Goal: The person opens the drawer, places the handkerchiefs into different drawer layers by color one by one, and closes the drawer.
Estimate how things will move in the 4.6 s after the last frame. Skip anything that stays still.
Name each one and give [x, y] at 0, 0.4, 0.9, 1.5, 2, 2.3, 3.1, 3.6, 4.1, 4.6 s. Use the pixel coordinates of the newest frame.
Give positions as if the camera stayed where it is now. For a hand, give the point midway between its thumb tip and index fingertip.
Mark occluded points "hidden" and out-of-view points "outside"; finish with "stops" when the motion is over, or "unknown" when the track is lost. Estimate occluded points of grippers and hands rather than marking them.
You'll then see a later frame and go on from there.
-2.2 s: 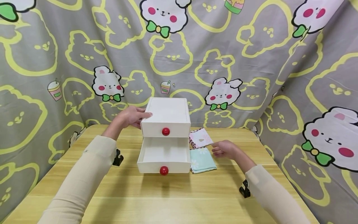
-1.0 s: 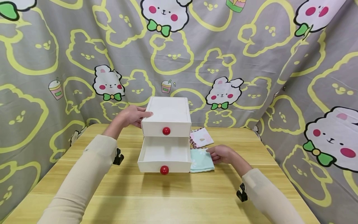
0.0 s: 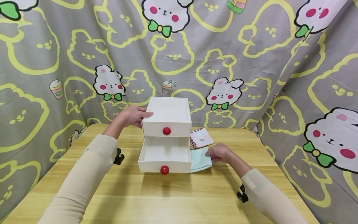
mint green handkerchief: [200, 159] [200, 156] [203, 151] [203, 141] [195, 139] [188, 138] [187, 138] [190, 141] [191, 146] [188, 147]
right hand: [206, 157] [205, 151] [208, 143] [210, 131] [199, 129] [194, 128] [193, 129] [197, 134] [199, 140] [193, 143]

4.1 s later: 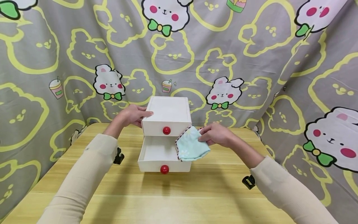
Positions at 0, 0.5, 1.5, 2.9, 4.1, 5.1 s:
mint green handkerchief: [191, 145] [188, 146] [164, 148] [162, 149] [167, 151] [167, 149]
right hand: [198, 139] [193, 142] [167, 141] [170, 148] [178, 142] [167, 175]

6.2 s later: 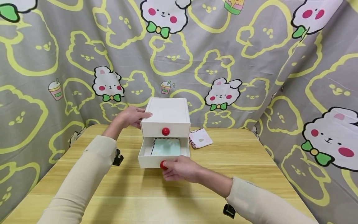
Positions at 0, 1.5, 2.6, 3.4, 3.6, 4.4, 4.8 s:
white drawer with red knob: [164, 161] [166, 143] stops
white drawer with red knob: hidden [164, 155] [165, 155] [164, 159] [164, 162] [163, 175] [162, 179]
right hand: [161, 168] [168, 156] [164, 159] [162, 163] [162, 168] [161, 181] [160, 189]

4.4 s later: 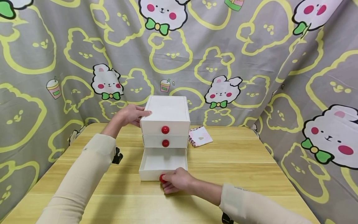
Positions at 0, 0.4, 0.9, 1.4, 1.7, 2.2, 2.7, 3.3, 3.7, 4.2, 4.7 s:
right hand: [160, 180] [160, 187] [161, 192] [169, 182] [183, 158] [204, 130] [211, 124] [213, 133] [211, 134] [207, 135] [204, 135]

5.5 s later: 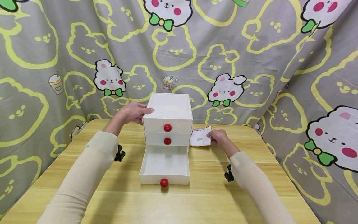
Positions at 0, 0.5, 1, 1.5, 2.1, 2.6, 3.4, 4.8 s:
white and pink handkerchief: [201, 138] [204, 137] [208, 139] [202, 152] [188, 152] [185, 153] [173, 162] [167, 165]
right hand: [208, 136] [210, 132] [212, 130] [204, 140] [192, 144] [191, 146] [179, 160] [176, 159]

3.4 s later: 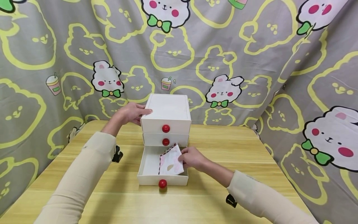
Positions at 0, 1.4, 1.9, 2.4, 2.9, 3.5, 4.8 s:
white and pink handkerchief: [171, 162] [164, 165] [165, 162] [165, 162] [165, 162] [165, 162] hidden
white drawer with red knob: [163, 178] [163, 178] [163, 178] [162, 179] [162, 178] [164, 166] [165, 152]
right hand: [177, 160] [174, 160] [167, 162] [162, 195] [160, 190] [162, 173] [164, 155]

